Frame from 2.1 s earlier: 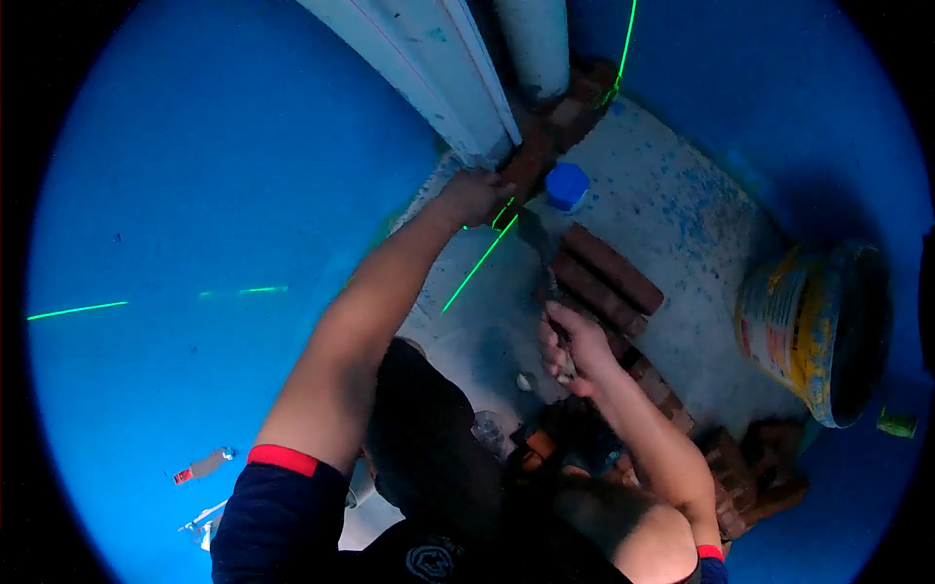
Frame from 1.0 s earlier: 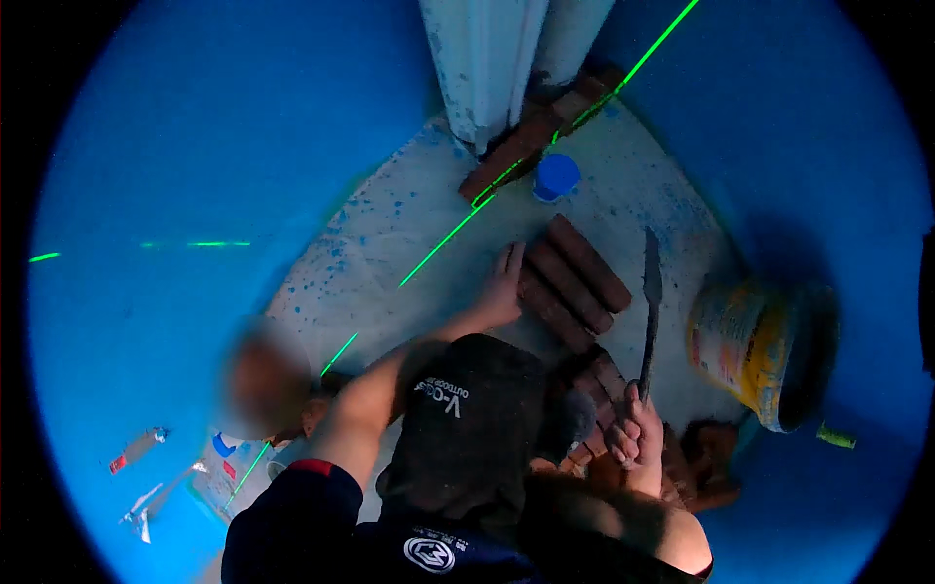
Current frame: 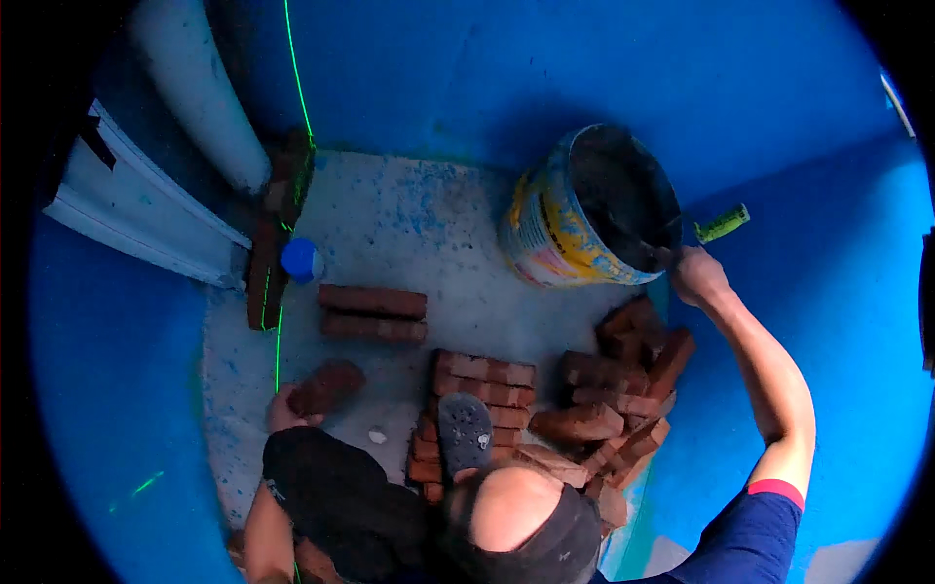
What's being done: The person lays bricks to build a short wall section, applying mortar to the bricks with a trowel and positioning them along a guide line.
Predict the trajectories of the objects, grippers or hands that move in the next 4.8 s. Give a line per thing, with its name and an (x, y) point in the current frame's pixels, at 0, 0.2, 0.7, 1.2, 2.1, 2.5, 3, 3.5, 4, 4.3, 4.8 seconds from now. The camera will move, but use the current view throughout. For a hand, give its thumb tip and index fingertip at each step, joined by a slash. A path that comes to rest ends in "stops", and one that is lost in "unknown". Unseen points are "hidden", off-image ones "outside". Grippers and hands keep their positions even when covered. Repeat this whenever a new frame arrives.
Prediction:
metal brick trowel: (643, 245) (626, 237) (640, 230) (492, 299) (458, 198) (375, 273) (585, 204) (524, 262) (467, 283) (463, 216) (411, 252)
red clay brick: (324, 388) (260, 351) (349, 316) (368, 360) (308, 273) (315, 289) (254, 290) (241, 395) (254, 390) (259, 308) (360, 335)
left hand: (314, 415)/(298, 390) (260, 390)/(231, 354) (322, 367)/(299, 295) (343, 394)/(353, 329) (287, 327)/(276, 264) (308, 316)/(293, 274) (245, 333)/(221, 287) (258, 423)/(232, 413) (252, 409)/(238, 387) (215, 315)/(248, 283) (312, 324)/(354, 306)
right hand: (672, 254)/(678, 260) (662, 246)/(673, 272) (675, 294)/(661, 325) (584, 379)/(582, 369) (570, 341)/(565, 312) (533, 332)/(510, 301) (577, 363)/(584, 351) (562, 378)/(562, 367) (509, 416)/(501, 397) (498, 348)/(495, 334) (465, 348)/(469, 328)

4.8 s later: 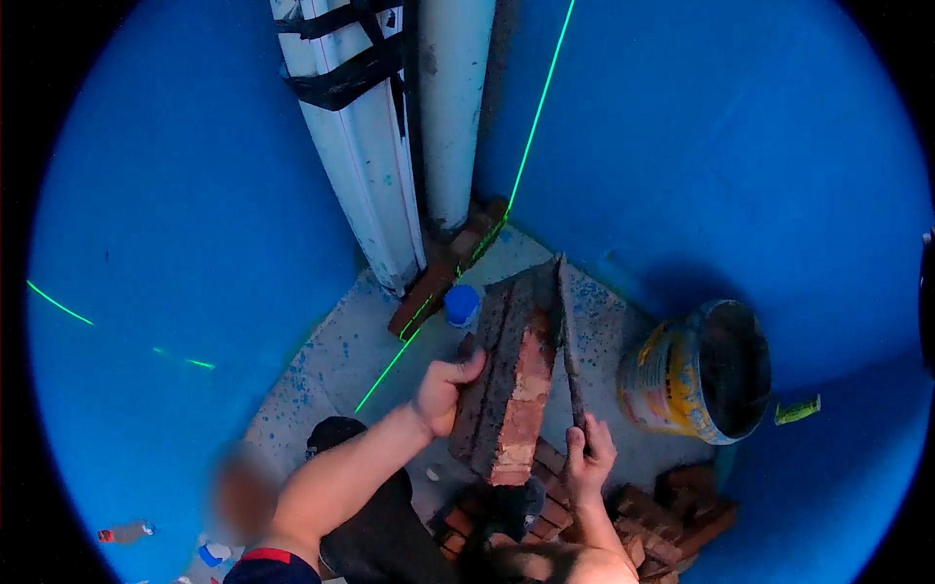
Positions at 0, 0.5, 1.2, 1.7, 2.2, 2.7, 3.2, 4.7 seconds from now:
metal brick trowel: (568, 339) (649, 365) (721, 388) (733, 375) (669, 376) (571, 317) (549, 357) (538, 364)
red clay brick: (507, 380) (491, 317) (455, 396) (467, 398) (490, 371) (471, 359) (471, 318) (475, 308)
left hand: (479, 351)/(516, 356) (433, 350)/(455, 349) (429, 357)/(471, 350) (446, 354)/(479, 348) (457, 329)/(492, 331) (437, 324)/(474, 327) (440, 303)/(465, 305) (448, 302)/(479, 296)
right hand: (573, 430)/(582, 417) (670, 462)/(673, 451) (737, 418)/(736, 422) (752, 425)/(742, 441) (671, 464)/(652, 468) (597, 410)/(603, 396) (629, 443)/(631, 424) (636, 468)/(634, 438)

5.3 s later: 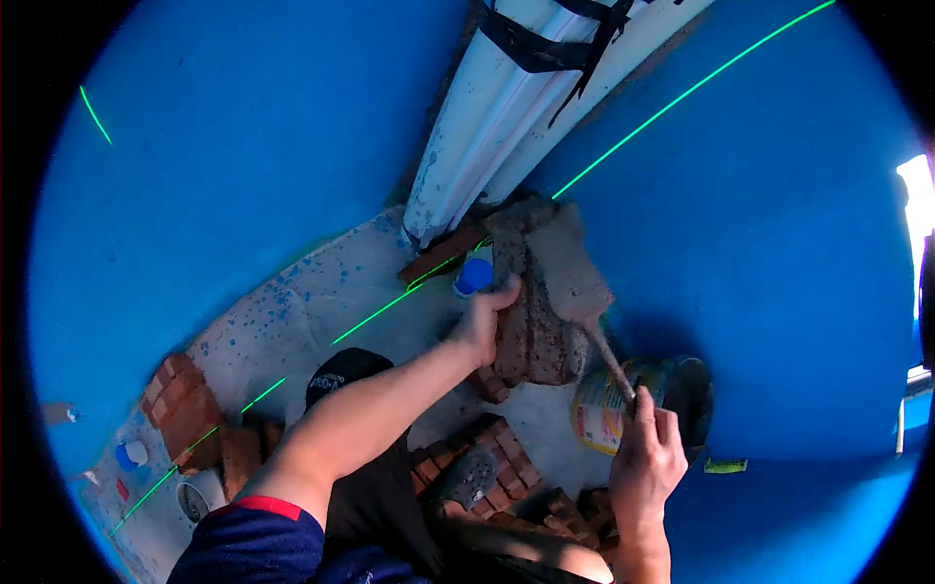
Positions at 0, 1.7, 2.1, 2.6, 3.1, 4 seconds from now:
metal brick trowel: (581, 299) (570, 415) (553, 414) (552, 409) (544, 407) (499, 394)
red clay brick: (535, 304) (408, 268) (349, 299) (367, 299) (375, 296) (383, 294)
left hand: (516, 276)/(533, 282) (365, 257)/(384, 224) (340, 312)/(336, 277) (354, 315)/(349, 292) (365, 313)/(355, 289) (374, 311)/(364, 286)
right hand: (638, 421)/(645, 394) (557, 492)/(564, 484) (550, 490)/(555, 483) (548, 487)/(551, 479) (541, 485)/(546, 477) (513, 469)/(514, 463)

